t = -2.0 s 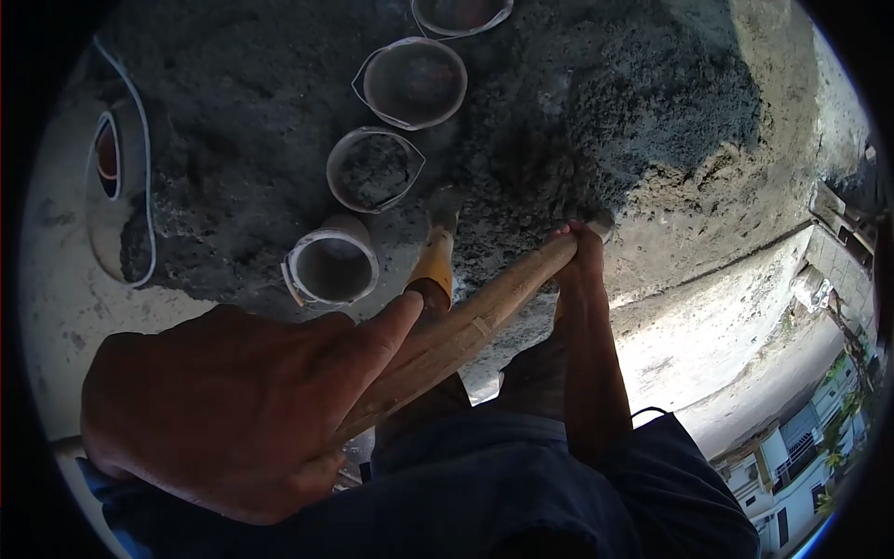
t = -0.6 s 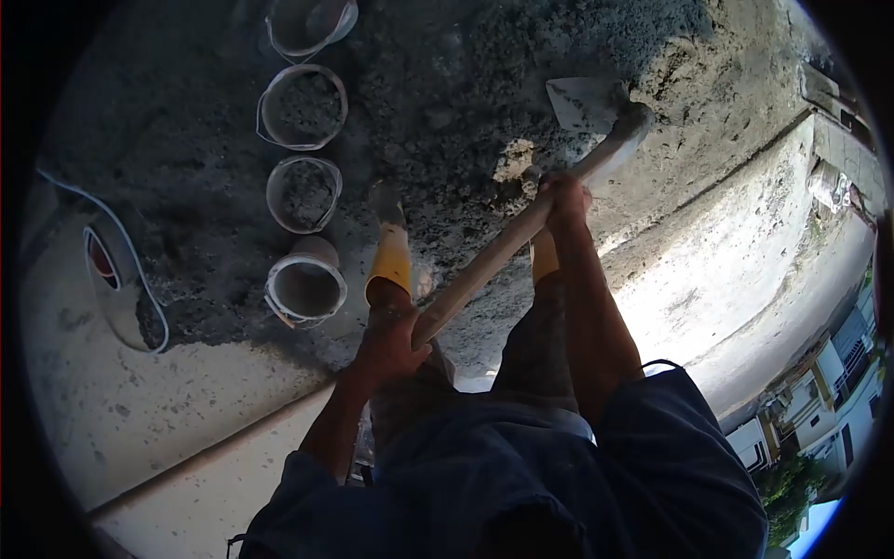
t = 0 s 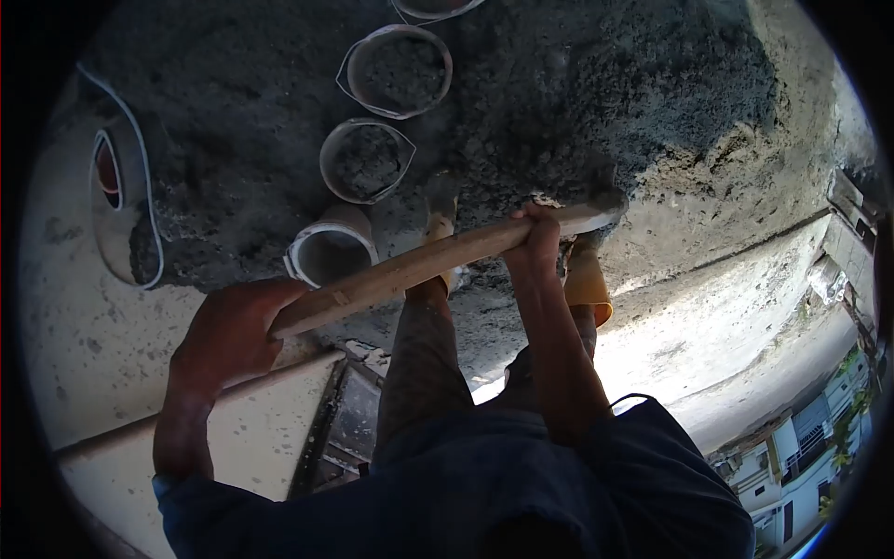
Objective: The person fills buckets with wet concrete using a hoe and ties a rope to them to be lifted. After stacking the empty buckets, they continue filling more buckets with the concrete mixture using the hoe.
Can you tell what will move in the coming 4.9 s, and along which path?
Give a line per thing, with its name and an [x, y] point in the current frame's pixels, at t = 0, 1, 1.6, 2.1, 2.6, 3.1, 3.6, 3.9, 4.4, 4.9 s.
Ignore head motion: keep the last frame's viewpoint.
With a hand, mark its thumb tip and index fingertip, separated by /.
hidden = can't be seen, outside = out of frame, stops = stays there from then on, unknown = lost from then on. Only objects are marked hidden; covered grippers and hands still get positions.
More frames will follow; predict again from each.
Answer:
wooden-handled hoe: [482, 243] [571, 204] [611, 170] [582, 119] [640, 157] [562, 233] [608, 186] [425, 90] [526, 86] [522, 210]
left hand: [276, 335]/[295, 299] [534, 413]/[526, 400] [545, 338]/[538, 325] [530, 256]/[525, 244] [571, 346]/[568, 325] [527, 385]/[513, 354] outside/[527, 272] [298, 376]/[305, 331] [401, 258]/[402, 241] [481, 421]/[472, 356]
right hand: [529, 207]/[531, 209] [560, 201]/[562, 207] [599, 164]/[600, 166] [584, 89]/[582, 94] [628, 160]/[636, 154] [562, 184]/[564, 188] [599, 105]/[596, 109] [431, 53]/[453, 54] [529, 41]/[539, 48] [522, 151]/[521, 154]

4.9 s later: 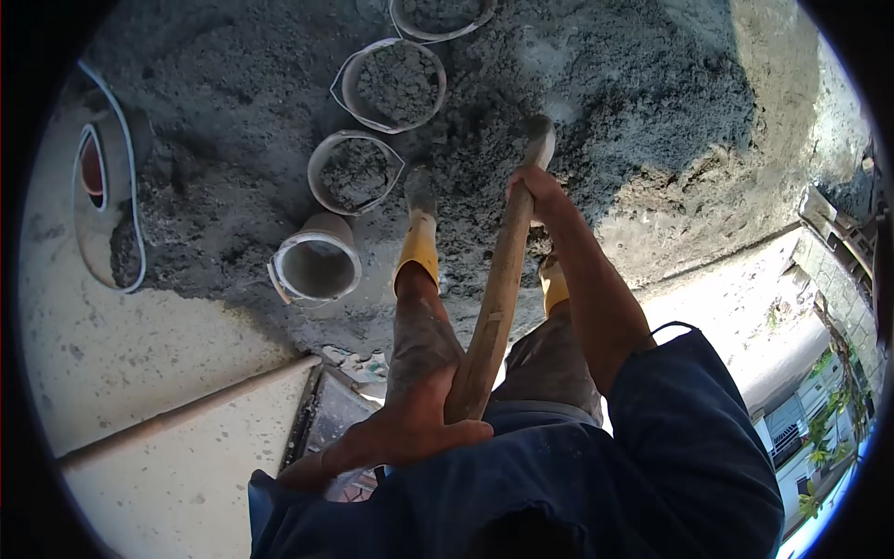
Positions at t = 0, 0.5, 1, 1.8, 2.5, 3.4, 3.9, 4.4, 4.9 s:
wooden-handled hoe: [513, 238] [410, 194] [464, 126] [600, 287] [534, 291] [521, 31] [558, 158] [534, 238] [547, 248]
left hand: [488, 424]/[474, 369] [243, 443]/[248, 398] [323, 243]/[325, 227] [465, 360]/[470, 337] [529, 417]/[533, 353] [416, 200]/[413, 169] [474, 295]/[468, 285] [515, 387]/[512, 376] [505, 389]/[506, 377]
right hand: [510, 176]/[509, 178] [474, 127]/[483, 128] [437, 104]/[450, 102] [613, 262]/[609, 265] [535, 236]/[536, 245] outside [555, 132]/[559, 133] [525, 244]/[528, 247] [537, 258]/[540, 258]

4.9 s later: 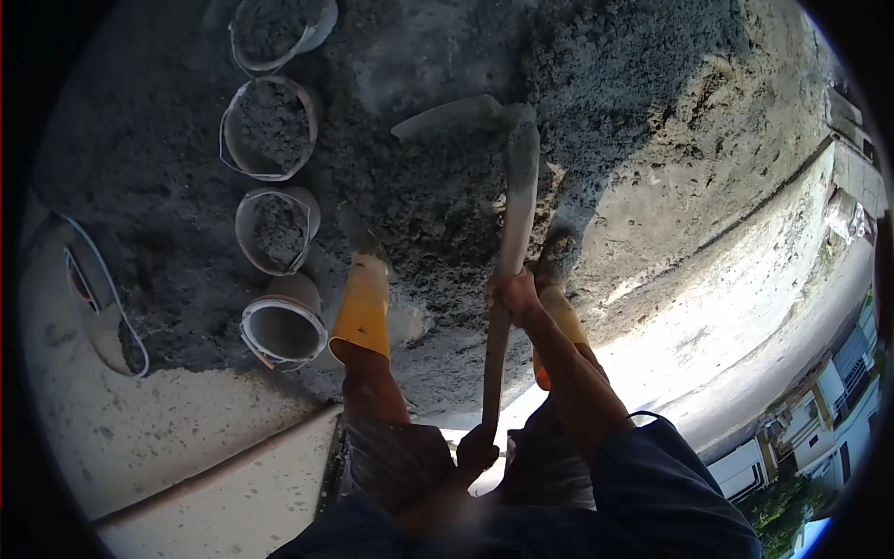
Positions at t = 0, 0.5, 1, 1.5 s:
wooden-handled hoe: [511, 259] [526, 243] [375, 324] [63, 382]
left hand: [493, 444]/[494, 429] [364, 427]/[370, 393] [286, 525]/[293, 459] unknown
right hand: [490, 280]/[495, 279] [552, 186]/[547, 202] [414, 243]/[414, 252] [314, 75]/[316, 81]

